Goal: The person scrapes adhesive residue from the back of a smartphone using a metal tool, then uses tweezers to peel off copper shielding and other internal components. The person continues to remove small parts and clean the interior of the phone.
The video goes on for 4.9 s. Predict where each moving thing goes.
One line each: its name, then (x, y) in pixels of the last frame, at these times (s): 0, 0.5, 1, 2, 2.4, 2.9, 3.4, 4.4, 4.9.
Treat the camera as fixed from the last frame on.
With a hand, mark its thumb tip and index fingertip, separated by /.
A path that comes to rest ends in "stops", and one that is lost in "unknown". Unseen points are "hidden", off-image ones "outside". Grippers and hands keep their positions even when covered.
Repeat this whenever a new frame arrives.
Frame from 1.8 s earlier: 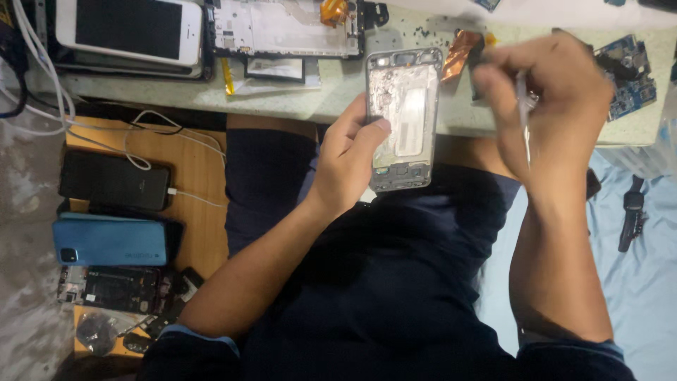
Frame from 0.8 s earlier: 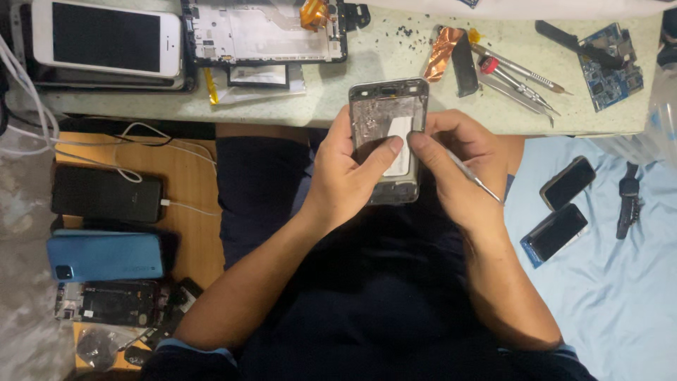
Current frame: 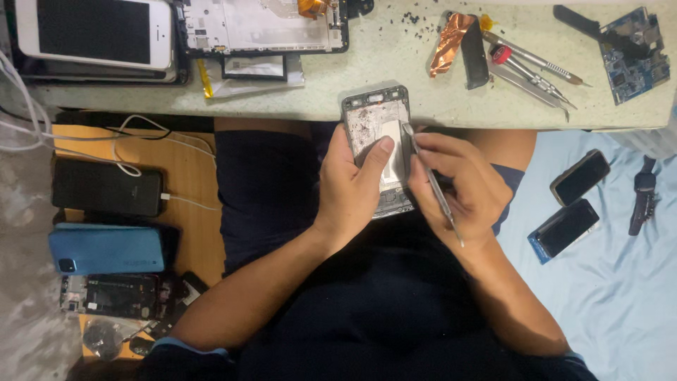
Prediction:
opened smartphone frame: (381, 150) (379, 152) (380, 153) (377, 151) (380, 151) (381, 152) (382, 154) (410, 133) (409, 142)
thin metal pry tool: (434, 185) (425, 178) (429, 190) (429, 184) (426, 185) (421, 188) (440, 181) (475, 168) (465, 174)
left hand: (388, 141)/(381, 126) (389, 144)/(378, 122) (387, 144)/(376, 124) (386, 142)/(372, 122) (386, 143)/(374, 124) (387, 146)/(374, 128) (387, 146)/(377, 127) (413, 139)/(375, 61) (424, 129)/(417, 112)
right hand: (412, 154)/(428, 152) (409, 142)/(422, 142) (407, 155)/(419, 154) (410, 153)/(425, 151) (400, 153)/(411, 151) (397, 146)/(406, 150) (406, 150)/(413, 143) (428, 145)/(415, 144) (420, 148)/(409, 143)

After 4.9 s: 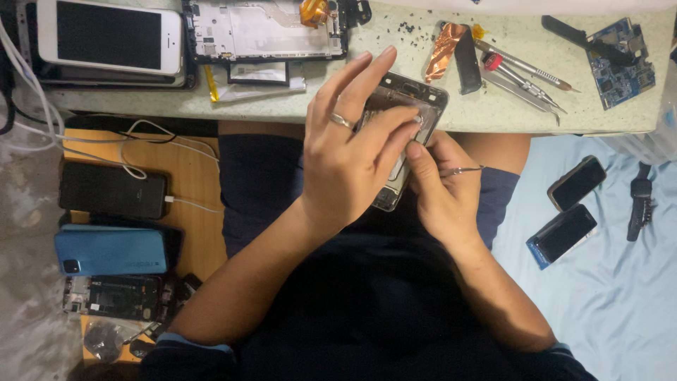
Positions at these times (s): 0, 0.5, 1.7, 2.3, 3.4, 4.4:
opened smartphone frame: (402, 140) (407, 140) (417, 131) (430, 127) (461, 117) (455, 119)
thin metal pry tool: (457, 171) (456, 168) (469, 173) (480, 169) (496, 176) (494, 180)
left hand: (416, 126)/(408, 110) (409, 105)/(405, 97) (413, 102)/(404, 64) (408, 99)/(406, 86) (458, 108)/(445, 86) (453, 108)/(434, 95)
right hand: (414, 147)/(404, 142) (412, 145)/(401, 146) (428, 142)/(416, 137) (444, 137)/(432, 140) (464, 134)/(458, 122) (460, 136)/(453, 128)

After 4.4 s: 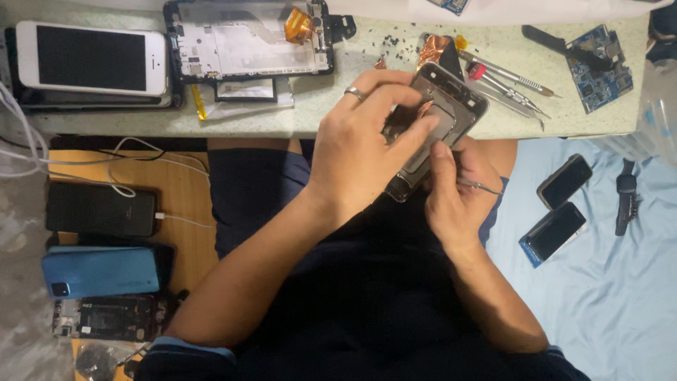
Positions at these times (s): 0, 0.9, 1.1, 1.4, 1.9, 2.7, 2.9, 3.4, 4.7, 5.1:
opened smartphone frame: (434, 129) (432, 130) (433, 129) (434, 129) (444, 123) (437, 123) (436, 124) (454, 127) stops
thin metal pry tool: (474, 185) (482, 173) (482, 172) (486, 167) (489, 180) (483, 169) (484, 166) (494, 153) (510, 151) (502, 151)
grey-backed copper foil piece: (424, 109) (407, 110) (406, 112) (405, 114) (412, 110) (409, 117) (407, 118) (422, 122) (394, 60) (397, 68)
left hand: (429, 119)/(412, 107) (409, 108)/(397, 114) (404, 110)/(396, 114) (397, 113)/(392, 115) (418, 126)/(402, 111) (403, 107)/(395, 116) (397, 110)/(396, 109) (408, 123)/(400, 129) (390, 100)/(396, 71) (416, 132)/(432, 114)
right hand: (440, 144)/(433, 138) (446, 140)/(436, 134) (448, 141)/(437, 132) (450, 137)/(440, 134) (457, 142)/(448, 140) (450, 136)/(440, 136) (450, 130)/(441, 128) (458, 120)/(476, 102) (473, 116)/(489, 89) (466, 119)/(477, 94)

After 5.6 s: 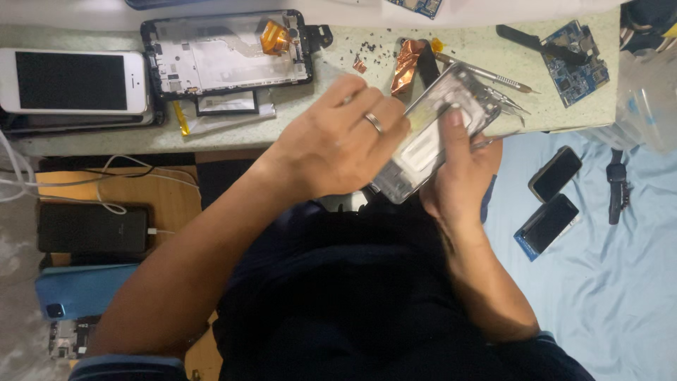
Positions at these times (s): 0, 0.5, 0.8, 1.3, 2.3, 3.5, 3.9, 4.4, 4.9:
opened smartphone frame: (436, 131) (425, 135) (428, 133) (432, 132) (400, 146) (393, 157) stops
thin metal pry tool: (487, 142) (482, 147) (479, 150) (472, 158) (468, 142) (486, 67) stops
red-capped screwdriver: (499, 97) (499, 97) (499, 97) (499, 97) (499, 97) (468, 74) (495, 67) (500, 94) (463, 108)
left hand: (390, 134)/(391, 121) (362, 99)/(369, 86) (376, 119)/(388, 101) (374, 154)/(377, 142) (359, 169)/(370, 154) (367, 176)/(367, 164) stops
right hand: (455, 115)/(458, 94) (446, 120)/(452, 94) (444, 124)/(448, 98) (437, 125)/(440, 111) (425, 143)/(429, 124) (484, 96)/(485, 83) (511, 85)/(507, 78) (495, 111)/(538, 79) (451, 131)/(508, 101)

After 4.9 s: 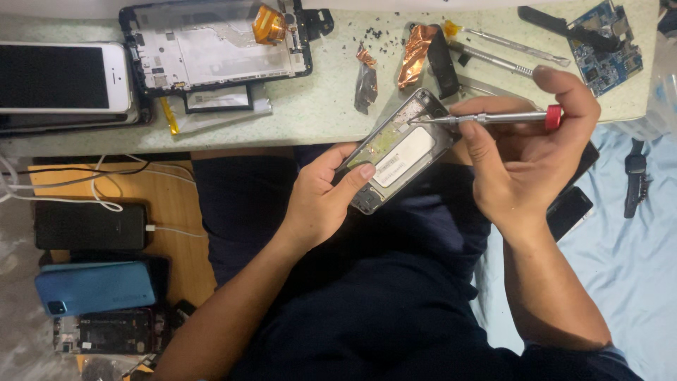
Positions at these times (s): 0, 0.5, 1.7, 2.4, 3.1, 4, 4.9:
opened smartphone frame: (399, 151) (397, 150) (392, 153) (390, 155) (378, 175) (374, 181) (380, 175)
red-capped screwdriver: (489, 119) (485, 120) (469, 139) (412, 151) (361, 142) hidden hidden
right hand: (466, 123)/(537, 90) (466, 124)/(527, 97) (450, 137)/(491, 129) (416, 150)/(455, 118) (364, 151)/(375, 116) (381, 158)/(361, 139) (377, 144)/(377, 118)

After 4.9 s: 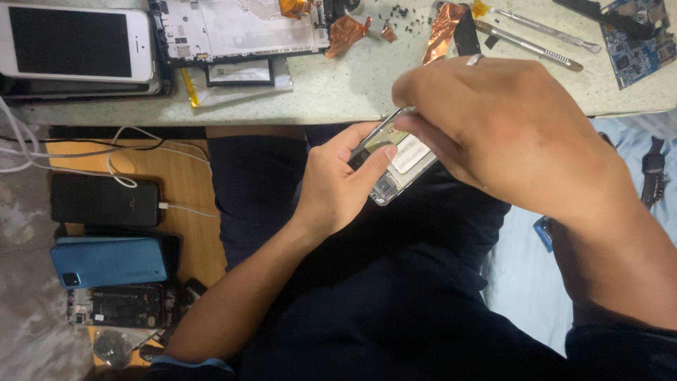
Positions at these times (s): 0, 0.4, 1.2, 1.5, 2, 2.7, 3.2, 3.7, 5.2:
opened smartphone frame: (402, 161) (402, 158) (416, 140) (415, 140) (414, 136) stops
red-capped screwdriver: hidden hidden (559, 27) (566, 40) (548, 45) stops
metal tweezers: (528, 78) (528, 78) (528, 78) (528, 78) (539, 99) (609, 72) (519, 141) (513, 138) (520, 123)
left hand: (392, 152)/(393, 133) (393, 151)/(394, 129) (382, 146)/(390, 141) (374, 140)/(388, 138) (372, 138)/(387, 137) (373, 142)/(385, 140) (373, 145)/(385, 141) (374, 143)/(386, 137) (400, 147)/(400, 102)
right hand: (408, 125)/(411, 97) (412, 129)/(404, 103) (583, 51)/(587, 49) (579, 68)/(586, 53) (565, 101)/(570, 94) (578, 94)/(568, 93) (480, 117)/(494, 120) (470, 113)/(477, 114) (482, 96)/(492, 107)

